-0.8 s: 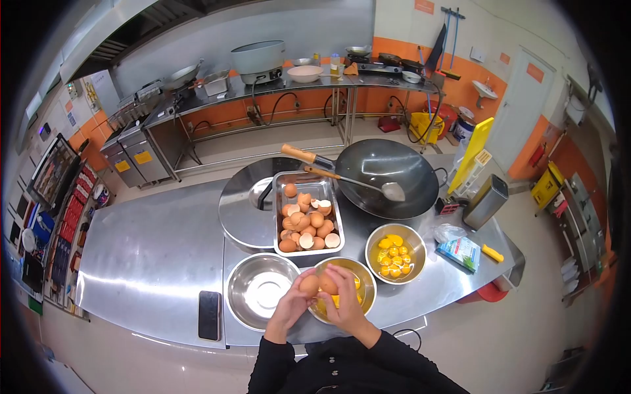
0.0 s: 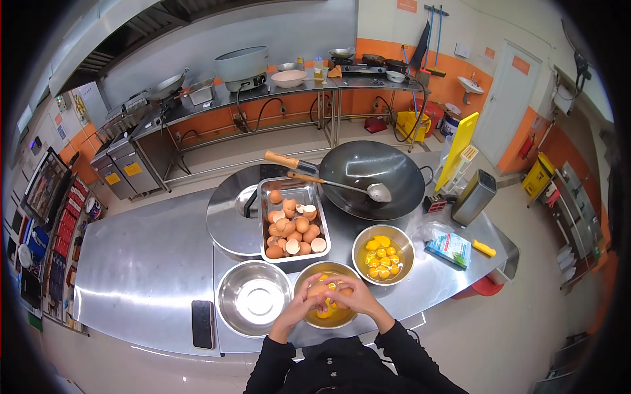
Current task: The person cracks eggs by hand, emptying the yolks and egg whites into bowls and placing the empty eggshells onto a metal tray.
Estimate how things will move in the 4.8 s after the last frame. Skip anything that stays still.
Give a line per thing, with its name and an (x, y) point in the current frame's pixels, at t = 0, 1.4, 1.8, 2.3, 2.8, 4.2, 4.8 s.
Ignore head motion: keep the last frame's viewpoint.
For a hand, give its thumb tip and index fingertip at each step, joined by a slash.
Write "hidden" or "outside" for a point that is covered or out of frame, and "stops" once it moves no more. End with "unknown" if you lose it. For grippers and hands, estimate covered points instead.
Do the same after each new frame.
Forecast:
brown egg: (317, 291) (325, 290) (326, 290) (328, 290) (328, 287) (312, 232) (298, 203)
brown egg: (344, 292) (347, 292) (346, 293) (348, 294) (353, 293) (329, 256) (318, 217)
left hand: (321, 297)/(320, 275) (329, 297)/(326, 282) (331, 295)/(325, 280) (333, 296)/(327, 280) (329, 297)/(330, 276) (314, 242)/(308, 226) (286, 212)/(286, 202)
right hand: (328, 294)/(326, 284) (330, 296)/(333, 284) (332, 295)/(334, 283) (334, 295)/(336, 282) (342, 299)/(338, 282) (318, 243)/(322, 239) (309, 202)/(306, 214)

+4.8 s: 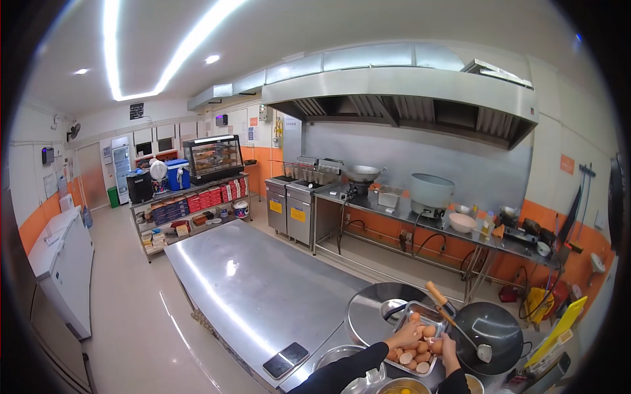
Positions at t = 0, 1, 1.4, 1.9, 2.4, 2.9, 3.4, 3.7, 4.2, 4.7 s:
brown egg: (439, 347) outside outside outside outside outside stops
left hand: (422, 331)/(426, 324) (412, 386)/(419, 376) (406, 391)/(413, 382) (407, 393)/(414, 385) outside outside outside outside outside outside
right hand: (441, 333)/(432, 341) outside outside outside outside outside outside outside outside outside

